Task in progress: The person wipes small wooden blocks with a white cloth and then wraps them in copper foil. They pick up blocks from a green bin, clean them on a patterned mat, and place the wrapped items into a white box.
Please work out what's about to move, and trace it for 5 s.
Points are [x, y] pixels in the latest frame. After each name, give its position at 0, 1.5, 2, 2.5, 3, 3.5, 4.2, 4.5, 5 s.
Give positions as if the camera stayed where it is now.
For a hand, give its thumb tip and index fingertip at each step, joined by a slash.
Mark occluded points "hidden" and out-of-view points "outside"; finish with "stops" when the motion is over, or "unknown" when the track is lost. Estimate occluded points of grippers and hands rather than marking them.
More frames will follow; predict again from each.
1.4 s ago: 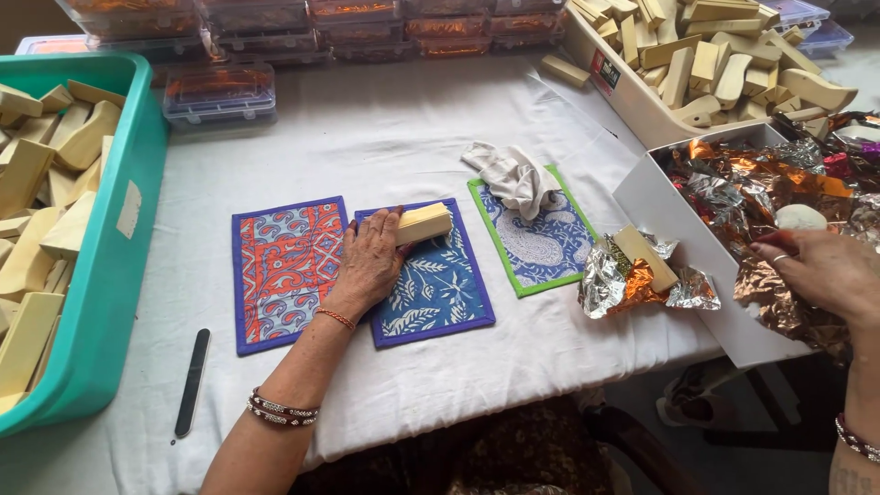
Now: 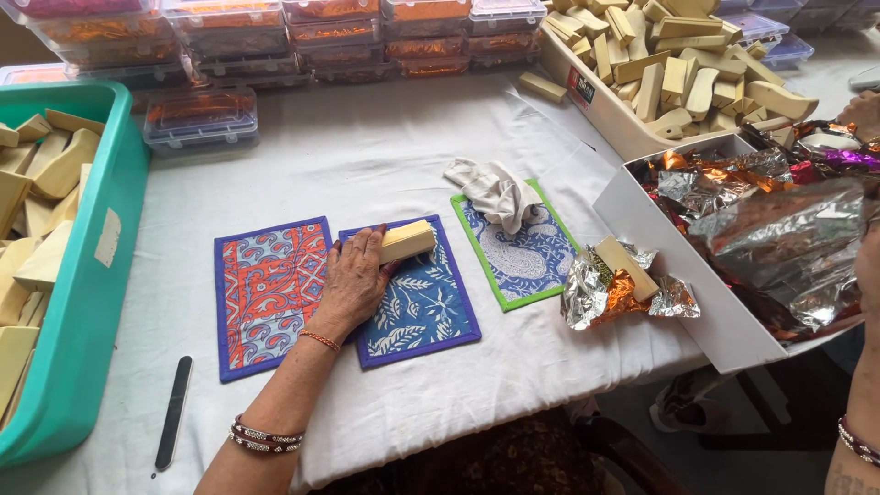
rectangular wooden block: [404, 242] [391, 222] [393, 238] [392, 226] [410, 200] [458, 180] [400, 215] [405, 217] [416, 196]
copper and silver foil sheet: [784, 247] [346, 202] [361, 199] [368, 202] [377, 196] [269, 122] [382, 205] [386, 202] [376, 196]
left hand: [395, 259]/[381, 224] [386, 243]/[369, 218] [391, 260]/[379, 223] [382, 245]/[338, 223] [364, 231]/[339, 195] [285, 206]/[282, 191] [422, 274]/[415, 251] [401, 258]/[389, 229] [390, 262]/[368, 237]
right hand: [854, 223]/[849, 229] [403, 228]/[404, 199] [407, 256]/[388, 216] [406, 246]/[398, 210] [422, 220]/[420, 189] [461, 184]/[452, 175] [412, 231]/[410, 198] [412, 233]/[416, 203] [419, 212]/[428, 185]

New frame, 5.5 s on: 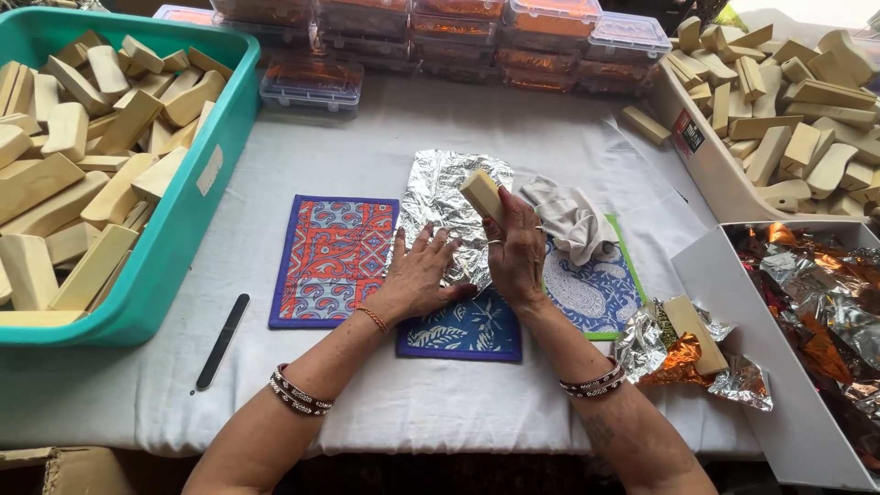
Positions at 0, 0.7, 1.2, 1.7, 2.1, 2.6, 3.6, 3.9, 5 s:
rectangular wooden block: [484, 198] [442, 243] [454, 243] hidden hidden hidden hidden hidden hidden
copper and silver foil sheet: [448, 213] [455, 198] [456, 197] [447, 204] [446, 210] [444, 214] [438, 215] [442, 230] [453, 238]
left hand: [474, 292]/[457, 232] [435, 262]/[440, 226] [428, 256]/[438, 246] [434, 236]/[429, 232] [436, 229]/[437, 215] [449, 267]/[450, 230] [430, 260]/[435, 230] [437, 251]/[428, 236] [435, 260]/[436, 229]
right hand: [487, 222]/[503, 191] [455, 257]/[453, 228] [451, 273]/[458, 232] [471, 260]/[466, 236] [479, 252]/[468, 237] [492, 229]/[491, 227] [465, 264]/[460, 233] [471, 250]/[471, 233] [469, 266]/[470, 231]

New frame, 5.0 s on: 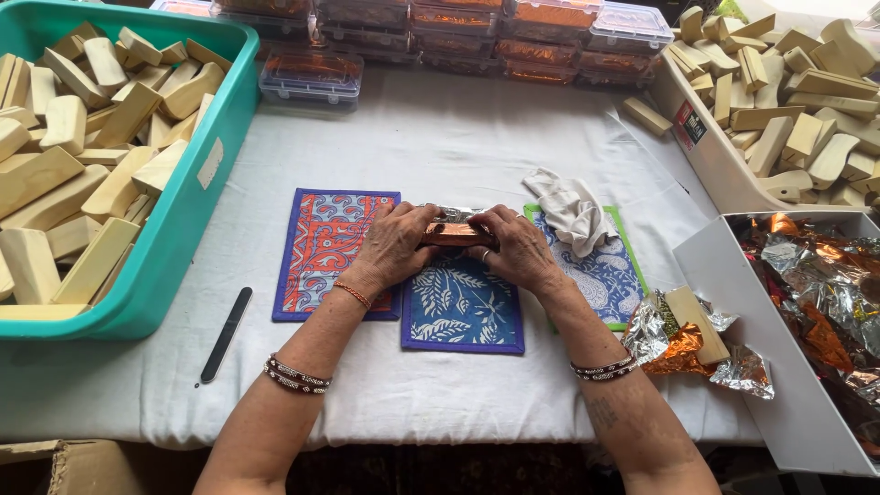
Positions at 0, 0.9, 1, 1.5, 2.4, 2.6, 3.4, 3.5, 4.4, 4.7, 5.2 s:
copper and silver foil sheet: [455, 228] [452, 247] [452, 248] [450, 239] [443, 188] [414, 212] [432, 206] [427, 211] [457, 182] [557, 128] [666, 128]
left hand: [437, 250]/[438, 219] [449, 258]/[444, 235] [440, 265]/[444, 234] [439, 247]/[435, 228] [428, 211]/[378, 168] [449, 234]/[454, 206] [422, 223]/[422, 202] [446, 241]/[451, 223] [461, 263]/[444, 212] [469, 296]/[466, 254] [473, 290]/[471, 250]
right hand: [471, 256]/[472, 221] [469, 252]/[468, 235] [462, 275]/[465, 236] [468, 251]/[471, 231] [472, 227]/[473, 202] [467, 233]/[448, 224] [477, 221]/[453, 217] [477, 224]/[452, 220] [486, 215]/[489, 189] [570, 156]/[579, 148] [668, 138]/[680, 151]

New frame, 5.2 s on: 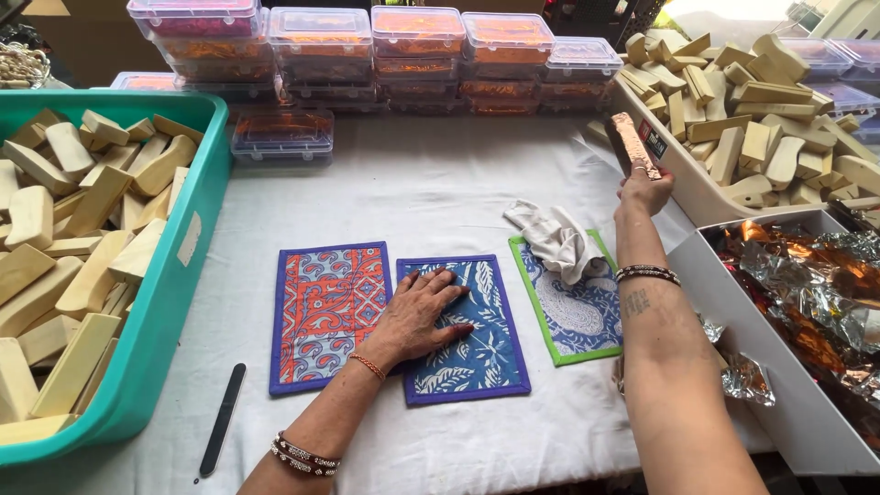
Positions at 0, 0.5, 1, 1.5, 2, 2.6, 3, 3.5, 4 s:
copper and silver foil sheet: [631, 147] [641, 169] [630, 179] [632, 178] [617, 170] [634, 195] stops
white cloth: [554, 239] [554, 239] [554, 239] [554, 239] [554, 239] [554, 239] [536, 233] [444, 252] [423, 264]
left hand: [472, 331]/[464, 290] [471, 330]/[464, 288] [470, 330]/[464, 289] [469, 329]/[461, 289] [467, 329]/[459, 291] [465, 328]/[456, 292] [464, 328]/[456, 292] [466, 328]/[458, 291] [457, 323]/[449, 295]
right hand: [635, 156]/[648, 166] [655, 175]/[667, 197] [657, 180]/[661, 199] [653, 189]/[672, 200] [606, 180]/[623, 171] [639, 176]/[650, 170] [522, 253]/[523, 229] [461, 262]/[456, 252] [443, 277]/[437, 258]

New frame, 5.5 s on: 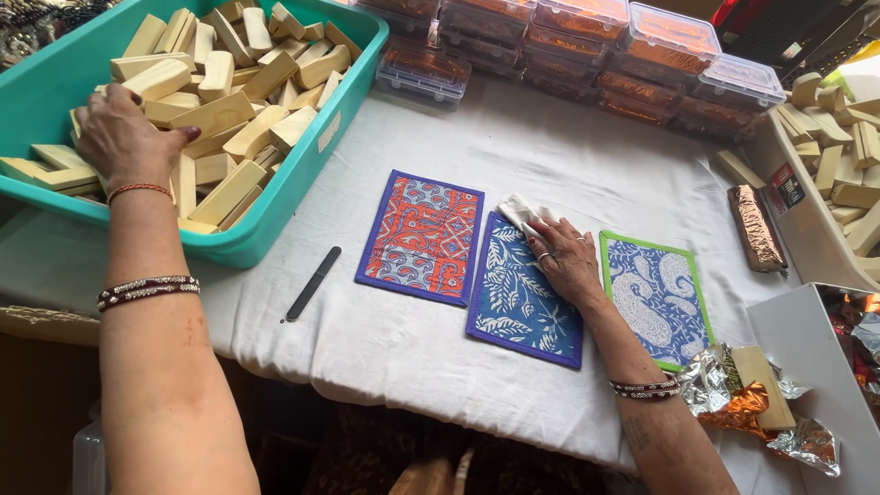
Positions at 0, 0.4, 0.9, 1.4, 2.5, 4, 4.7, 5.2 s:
white cloth: [525, 216] [526, 217] [527, 216] [527, 216] [527, 217] [600, 174] [595, 187] [574, 210]
angled wooden block: [293, 127] [293, 127] [293, 127] [293, 127] [211, 95] [553, 231] [555, 237] [546, 240]
left hand: [198, 134]/[144, 105] [190, 101]/[157, 69] [207, 130]/[191, 94] [237, 120]/[218, 102] [206, 96]/[192, 82] [550, 247]/[541, 218] [545, 265]/[538, 219] [545, 268]/[533, 218]
right hand: [532, 243]/[532, 224] [532, 243]/[532, 225] [532, 245]/[533, 225] [532, 246]/[534, 226] [533, 245]/[535, 225] [588, 215]/[592, 195] [594, 211]/[592, 205] [584, 217]/[584, 216]

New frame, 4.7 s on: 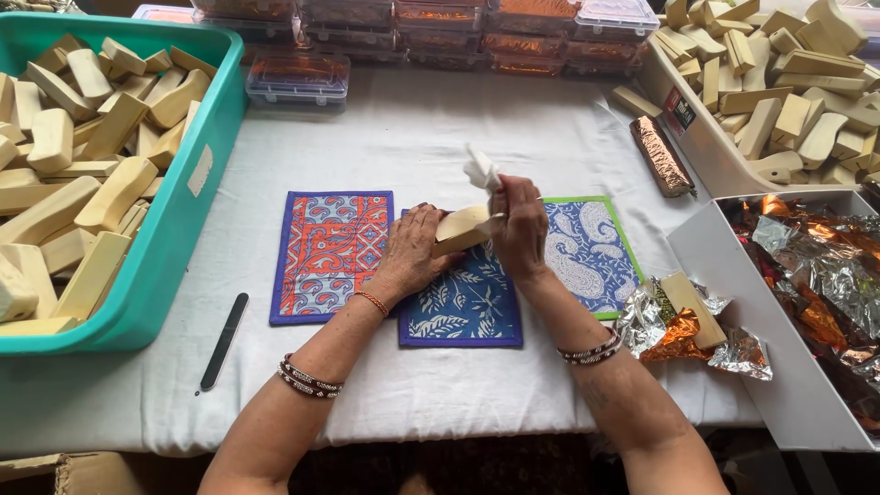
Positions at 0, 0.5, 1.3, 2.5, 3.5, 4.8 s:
white cloth: [483, 172] [472, 198] [482, 195] [451, 194] [480, 155] [465, 193]
right hand: [491, 195]/[490, 188] [485, 201]/[487, 199] [492, 196]/[494, 196] [466, 211]/[468, 204] [486, 195]/[486, 189] [487, 201]/[482, 193]

